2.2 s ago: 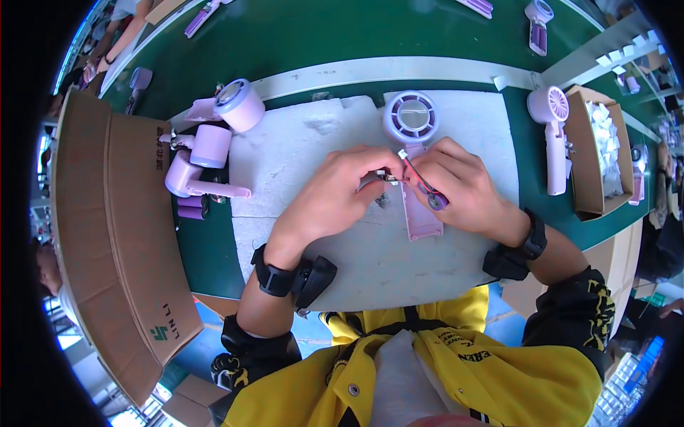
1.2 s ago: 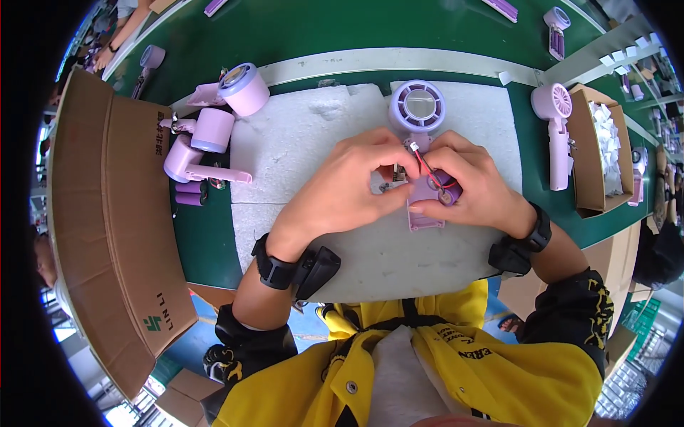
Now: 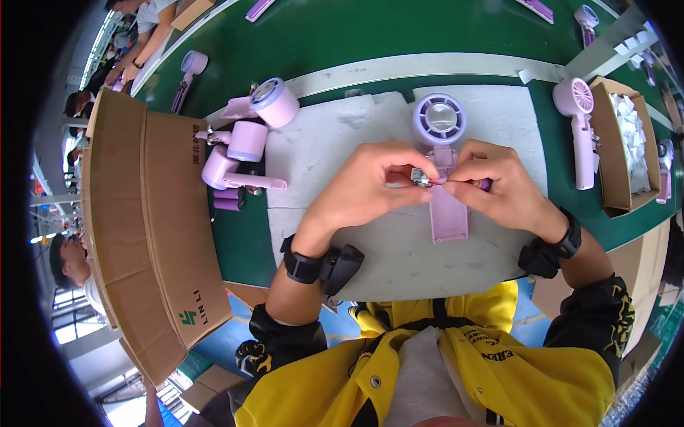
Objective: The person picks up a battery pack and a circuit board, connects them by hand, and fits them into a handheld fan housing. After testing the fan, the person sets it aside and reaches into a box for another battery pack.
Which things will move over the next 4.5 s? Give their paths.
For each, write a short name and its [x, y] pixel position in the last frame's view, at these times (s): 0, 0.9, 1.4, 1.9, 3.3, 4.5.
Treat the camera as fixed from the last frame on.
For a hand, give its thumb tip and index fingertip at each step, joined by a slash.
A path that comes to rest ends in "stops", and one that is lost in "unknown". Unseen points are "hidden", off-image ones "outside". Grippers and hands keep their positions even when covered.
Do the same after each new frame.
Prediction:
purple battery pack with wires: [482, 184] [484, 181] [484, 173] [465, 198] hidden [475, 203]
small green circuit board: [421, 178] [425, 170] [428, 169] [435, 164] [456, 164] [447, 168]
left hand: [431, 189]/[438, 176] [424, 189]/[431, 167] [426, 189]/[427, 168] [424, 181]/[437, 152] [433, 179]/[443, 157] [437, 188]/[442, 155]
right hand: [457, 189]/[454, 184] [454, 187]/[454, 184] [452, 181]/[453, 181] [442, 205]/[445, 175] unknown

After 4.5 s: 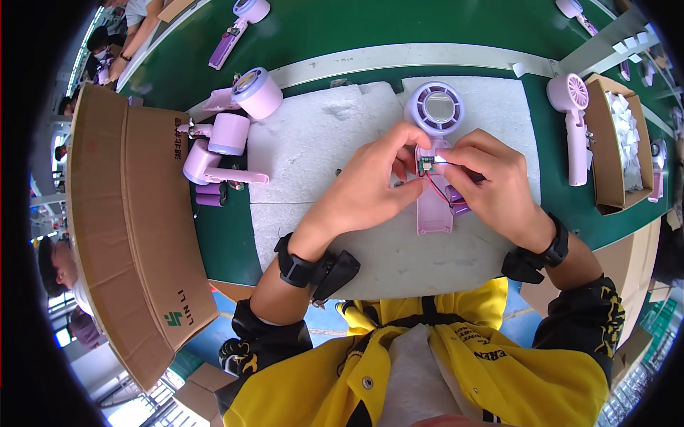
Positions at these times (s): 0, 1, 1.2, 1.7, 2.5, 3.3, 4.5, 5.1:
lilac handheld fan housing: [434, 152] [431, 154] [429, 152] [412, 137] [414, 142] [411, 143] [408, 142] [401, 141]
purple battery pack with wires: [460, 199] [471, 191] [469, 184] [449, 174] [448, 182] [454, 183] [428, 209] [409, 194]
small green circuit board: [430, 162] [431, 165] [427, 159] [414, 145] [418, 149] stops
left hand: [419, 183]/[425, 149] [401, 171]/[433, 154] [407, 170]/[435, 150] [400, 162]/[423, 138] [405, 161]/[428, 140] [403, 161]/[426, 136] [408, 155]/[421, 131] [408, 154]/[421, 132]
right hand: [444, 169]/[444, 155] [438, 179]/[438, 153] [440, 182]/[440, 149] [475, 193]/[478, 184] [478, 191]/[480, 184] [472, 167]/[466, 134] [450, 236]/[426, 169] [436, 219]/[428, 181]

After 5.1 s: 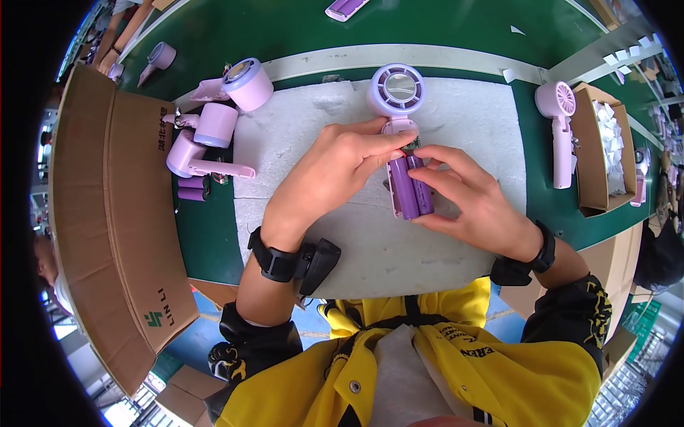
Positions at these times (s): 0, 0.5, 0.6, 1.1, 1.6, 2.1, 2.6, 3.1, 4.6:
lilac handheld fan housing: [401, 135] [391, 137] [392, 136] [410, 157] [391, 172] [345, 21] stops
purple battery pack with wires: [409, 187] [400, 184] [399, 184] [414, 209] [401, 218] [331, 43] stops
small green circuit board: [408, 144] [409, 142] [411, 143] [414, 157] [440, 150] hidden hidden hidden hidden
lilac handheld fan housing: [201, 163] [201, 163] [201, 163] [201, 163] [201, 163] [201, 163] [301, 85] [450, 145] [414, 151]
purple battery pack with wires: [191, 188] [191, 188] [191, 188] [191, 188] [191, 188] [191, 188] [191, 188] [191, 188] [459, 156]
small green circuit board: hidden hidden hidden hidden [233, 179] [233, 179] hidden hidden [399, 157]
left hand: [396, 152]/[411, 131] [396, 153]/[413, 130] [397, 159]/[412, 132] [415, 190]/[426, 145] [440, 175]/[451, 133] [437, 141]/[443, 108] [451, 110]/[455, 96] [471, 149]/[467, 123] [414, 167]/[422, 149]
right hand: [422, 218]/[416, 179] [421, 212]/[430, 191] [421, 211]/[431, 190] [422, 183]/[427, 164] [446, 208]/[446, 162] [324, 128]/[319, 93] [425, 87]/[413, 79] [488, 156]/[493, 168] [441, 152]/[447, 140]

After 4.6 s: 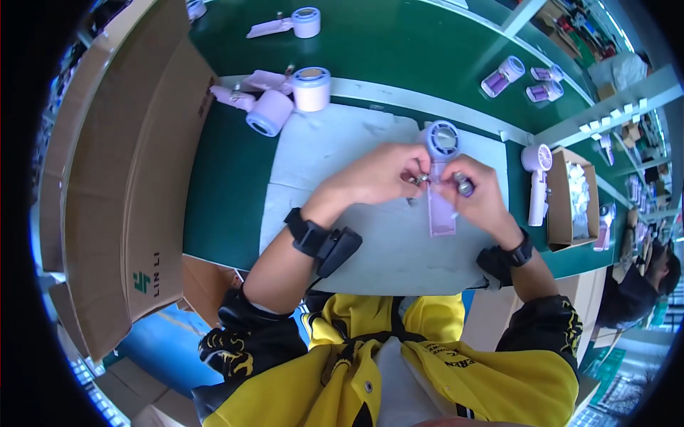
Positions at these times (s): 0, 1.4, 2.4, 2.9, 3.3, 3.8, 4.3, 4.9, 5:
purple battery pack with wires: [463, 185] [455, 194] [444, 198] [445, 198] [447, 197] [448, 195] [446, 193] [448, 185] [449, 184]
small green circuit board: [417, 178] [387, 179] [385, 181] [385, 176] [388, 176] [392, 173] [408, 179] [417, 175] [417, 174]
left hand: [420, 192]/[429, 178] [393, 191]/[407, 182] [402, 191]/[409, 183] [394, 190]/[408, 170] [394, 194]/[406, 169] [401, 191]/[410, 169] [401, 187]/[419, 169] [403, 182]/[417, 166] [404, 181]/[418, 165]
right hand: [443, 184]/[450, 174] [430, 193]/[426, 171] [415, 194]/[416, 187] [414, 197]/[414, 188] [415, 193]/[417, 186] [418, 192]/[422, 189] [419, 187]/[430, 165] stops

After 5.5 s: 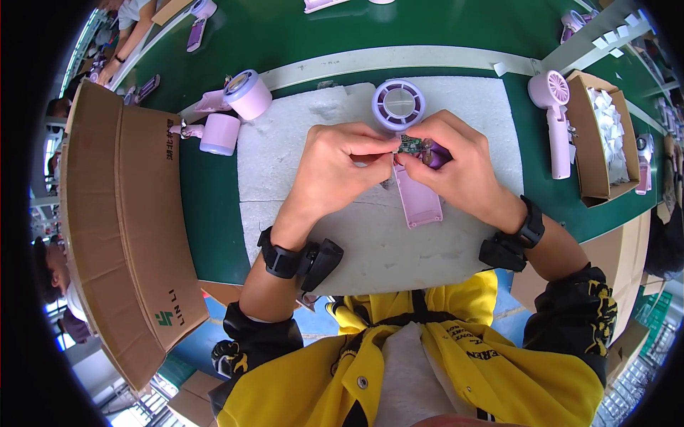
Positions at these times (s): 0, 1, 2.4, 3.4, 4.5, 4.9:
lilac handheld fan housing: [408, 149] [408, 149] [394, 133] [409, 134] [403, 121] [395, 119]
small green circuit board: [413, 145] [405, 156] [393, 140] [409, 140] [404, 125] [395, 124]
lilac handheld fan housing: [280, 5] [280, 5] [280, 5] [280, 5] [491, 53] [522, 109]
left hand: [379, 159]/[395, 143] [388, 162]/[406, 140] [379, 155]/[402, 130] [396, 152]/[416, 128] [399, 138]/[415, 113] [390, 139]/[406, 113]
right hand: [404, 159]/[411, 132] [419, 160]/[422, 145] [456, 157]/[455, 143] [465, 159]/[464, 149] [527, 84]/[523, 79] [492, 150]/[476, 129]

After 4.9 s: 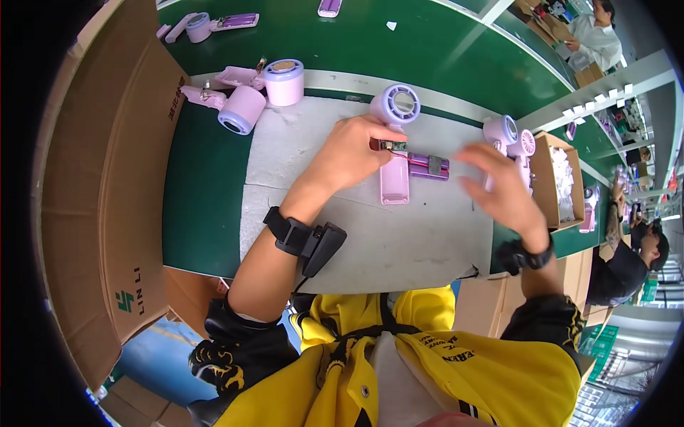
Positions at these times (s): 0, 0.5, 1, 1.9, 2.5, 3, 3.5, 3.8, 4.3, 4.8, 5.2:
lilac handheld fan housing: [394, 141] [394, 143] [395, 137] [400, 135] [398, 134] [402, 144] [402, 147] [456, 66] [455, 23] [455, 23] hidden
purple battery pack with wires: [429, 165] [431, 193] [417, 193] [393, 179] [388, 174] [393, 181] [405, 179] [456, 81] hidden hidden hidden
lilac handheld fan housing: hidden hidden hidden hidden [185, 35] [185, 35] [185, 35] [185, 35] [236, 23] [288, 22] [354, 30]
left hand: [385, 157]/[403, 138] [388, 162]/[402, 142] [386, 157]/[398, 139] [382, 150]/[398, 137] [384, 172]/[396, 136] [389, 182]/[396, 144] [407, 174]/[418, 139] [417, 152]/[419, 122] [433, 124]/[432, 115] [434, 106]/[434, 99] [429, 91]/[429, 96]
right hand: [469, 179]/[460, 160] [440, 208]/[414, 152] [426, 228]/[406, 164] [400, 210]/[402, 180] [389, 206]/[405, 183] [391, 202]/[393, 162] [406, 204]/[409, 156] [452, 100]/[463, 70] [279, 31]/[268, 18] [277, 16]/[268, 10] [430, 46]/[433, 38]

